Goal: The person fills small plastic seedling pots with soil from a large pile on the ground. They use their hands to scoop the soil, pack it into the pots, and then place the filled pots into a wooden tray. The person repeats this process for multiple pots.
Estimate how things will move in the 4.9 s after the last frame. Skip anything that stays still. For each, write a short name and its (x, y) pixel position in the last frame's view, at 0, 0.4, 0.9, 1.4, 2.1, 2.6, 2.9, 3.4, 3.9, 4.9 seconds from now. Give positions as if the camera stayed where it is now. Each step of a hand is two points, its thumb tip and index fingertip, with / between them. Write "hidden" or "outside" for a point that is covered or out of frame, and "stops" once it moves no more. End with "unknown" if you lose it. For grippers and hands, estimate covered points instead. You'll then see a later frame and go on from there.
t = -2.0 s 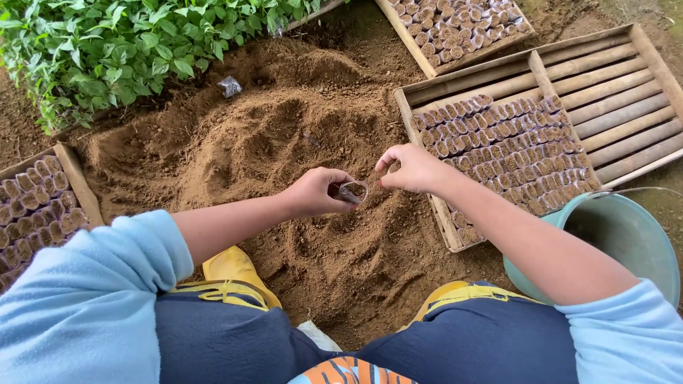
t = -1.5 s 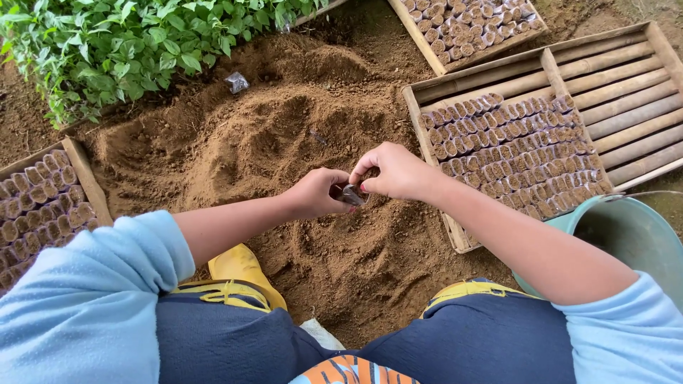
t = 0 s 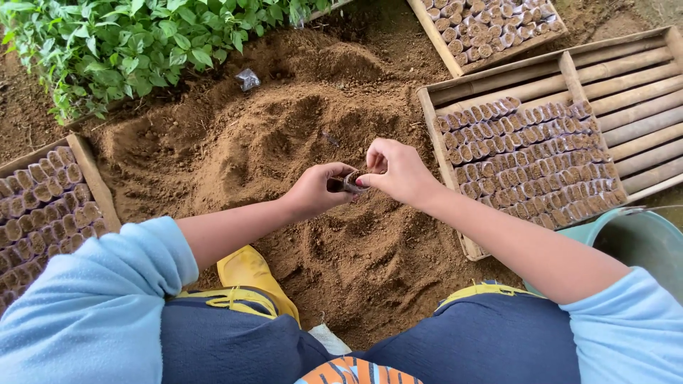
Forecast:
small soil-filled plastic seedling pot: (353, 182) (355, 184) (360, 182) (373, 185) (372, 179) (370, 186) (369, 196) (374, 192) stops
left hand: (351, 199)/(356, 178) (354, 197)/(359, 177) (357, 199)/(362, 179) (361, 191)/(370, 174) (371, 192)/(364, 187) (366, 177)/(382, 172) (365, 172)/(368, 184) (370, 191)/(358, 186) (376, 190)/(368, 189) (384, 192)/(377, 191)
right hand: (361, 185)/(370, 169) (367, 182)/(369, 178) (361, 189)/(358, 175) (365, 178)/(364, 167) (366, 188)/(366, 170) (365, 188)/(364, 182) (366, 198)/(362, 193) (370, 192)/(359, 193) (367, 191)/(361, 189) (358, 192)/(349, 184)

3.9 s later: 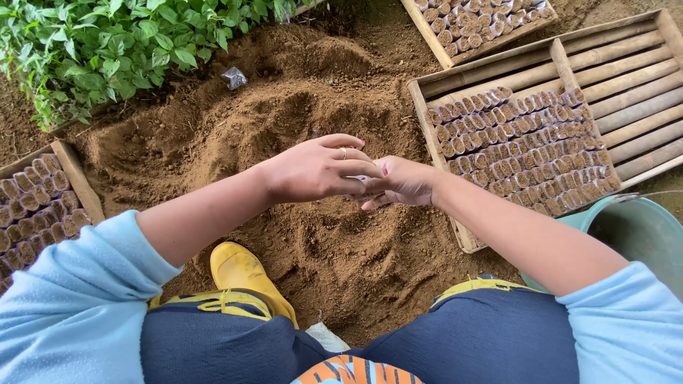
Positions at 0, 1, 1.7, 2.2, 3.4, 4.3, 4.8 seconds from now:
small soil-filled plastic seedling pot: (364, 189) (364, 189) (348, 177) (359, 187) (343, 209) (322, 169) (306, 179)
left hand: (365, 188)/(357, 188) (373, 191)/(366, 190) (356, 197)/(351, 171) (362, 212)/(358, 186) (351, 238)/(351, 206) (332, 185)/(330, 164) (317, 192)/(315, 174)
right hand: (357, 190)/(351, 187) (347, 190)/(339, 183) (351, 184)/(359, 160) (381, 185)/(373, 183) (336, 212)/(339, 186) (324, 200)/(322, 189) (320, 180)/(319, 179)

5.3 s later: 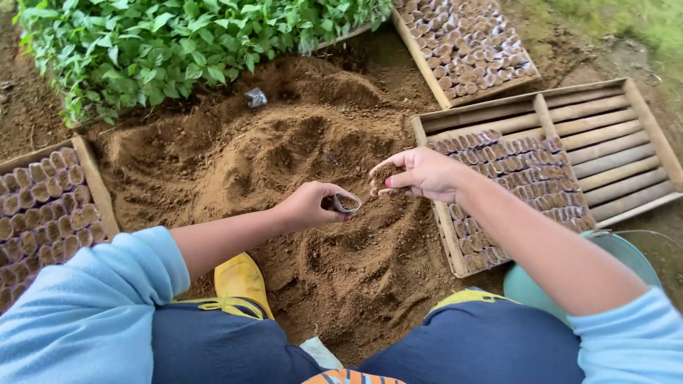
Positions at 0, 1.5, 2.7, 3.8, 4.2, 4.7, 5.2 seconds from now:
small soil-filled plastic seedling pot: (346, 202) (364, 215) (373, 206) (376, 205) (371, 205) stops
left hand: (350, 223)/(353, 202) (364, 232)/(368, 218) (387, 221)/(387, 185) (395, 227)/(395, 180) (392, 228)/(396, 186) (393, 232)/(397, 179) (388, 228)/(391, 182)
right hand: (389, 185)/(377, 168) (359, 210)/(363, 196) (367, 195)/(358, 188) (365, 203)/(360, 190) (363, 207)/(359, 192) stops

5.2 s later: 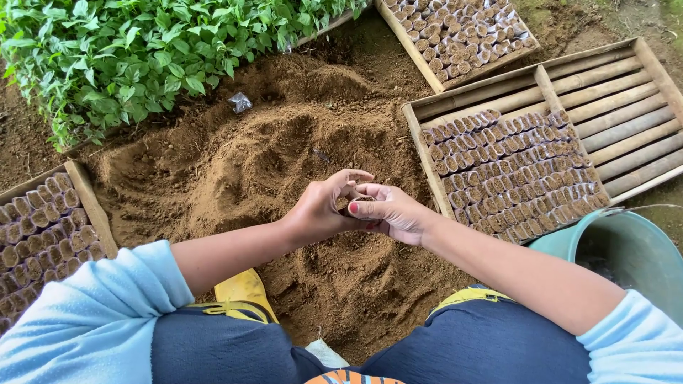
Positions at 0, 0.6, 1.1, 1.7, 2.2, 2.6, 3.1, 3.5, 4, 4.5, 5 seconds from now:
small soil-filled plastic seedling pot: (353, 206) (356, 206) (356, 205) (353, 209) (355, 213) (355, 218) (385, 231) (400, 244) (414, 254) (445, 264) (450, 257)
left hand: (373, 227)/(373, 178) (372, 229)/(371, 175) (374, 225)/(372, 172) (378, 230)/(381, 179) (376, 235)/(383, 184) (375, 237)/(385, 198) (407, 262)/(424, 225) (427, 269)/(442, 246) (439, 282)/(467, 255) (452, 309)/(494, 228) (442, 290)/(483, 219)
right hand: (352, 206)/(346, 195) (352, 204)/(349, 196) (353, 202)/(348, 192) (345, 212)/(340, 194) (348, 218)/(344, 198) (349, 225)/(349, 206) (384, 238)/(378, 215) (402, 244)/(392, 222) (410, 257)/(400, 227) (431, 267)/(409, 241) (442, 267)/(421, 241)

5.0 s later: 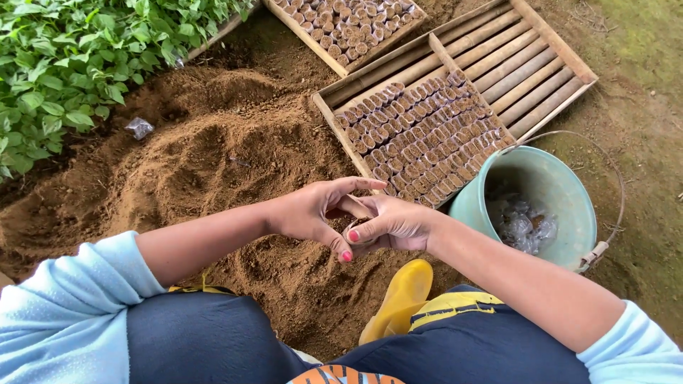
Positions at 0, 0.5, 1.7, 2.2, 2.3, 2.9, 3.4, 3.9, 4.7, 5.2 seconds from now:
small soil-filled plastic seedling pot: (356, 227) (357, 196) (321, 165) (324, 165) (325, 164) (335, 162) (344, 142) (361, 138) (395, 114) (405, 97)
left hand: (349, 260)/(380, 184) (357, 215)/(374, 156) (318, 175)/(322, 128) (325, 175)/(331, 127) (334, 176)/(336, 129) (340, 170)/(355, 132) (343, 155)/(350, 104) (358, 147)/(355, 101) (328, 99)/(324, 89) (328, 100)/(328, 95)
right hand: (347, 238)/(334, 219) (345, 172)/(335, 185) (329, 167)/(331, 151) (318, 157)/(329, 158) (321, 160)/(325, 158) (329, 165)/(330, 152) (345, 138)/(343, 140) (362, 150)/(358, 136) (387, 118)/(391, 111) (400, 101)/(407, 94)

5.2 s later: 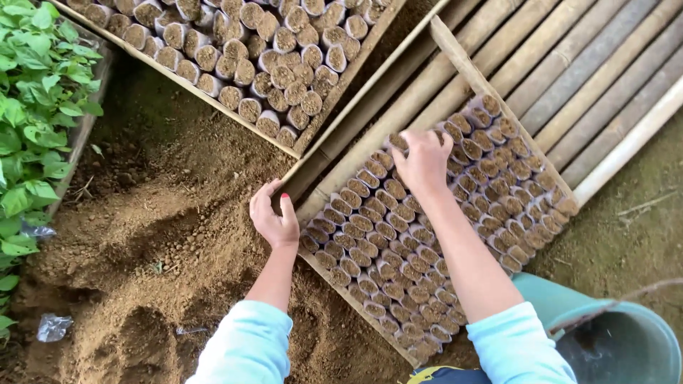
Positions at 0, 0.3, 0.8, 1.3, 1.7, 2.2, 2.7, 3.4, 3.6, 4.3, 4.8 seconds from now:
small soil-filled plastic seedling pot: (398, 144) (396, 151) (400, 144) (402, 149) (395, 146) (392, 149) (386, 159) (391, 149) stops
left hand: (284, 195)/(281, 185) (286, 197)/(283, 188) (286, 197)/(284, 188) (284, 199)/(283, 189) (283, 198)/(282, 189) (282, 199)/(282, 189) (282, 200)/(283, 189) (280, 200)/(281, 189) (279, 199)/(281, 188) (277, 192)/(281, 180) (271, 183)/(282, 174)
right hand: (391, 151)/(401, 138) (415, 168)/(399, 152) (396, 157)/(396, 137) (419, 149)/(399, 154) (395, 147)/(385, 141) (388, 158)/(380, 154) (401, 162)/(372, 161) (403, 153)/(386, 151) (404, 148)/(382, 143) (354, 259)/(342, 255) (421, 361)/(396, 349)

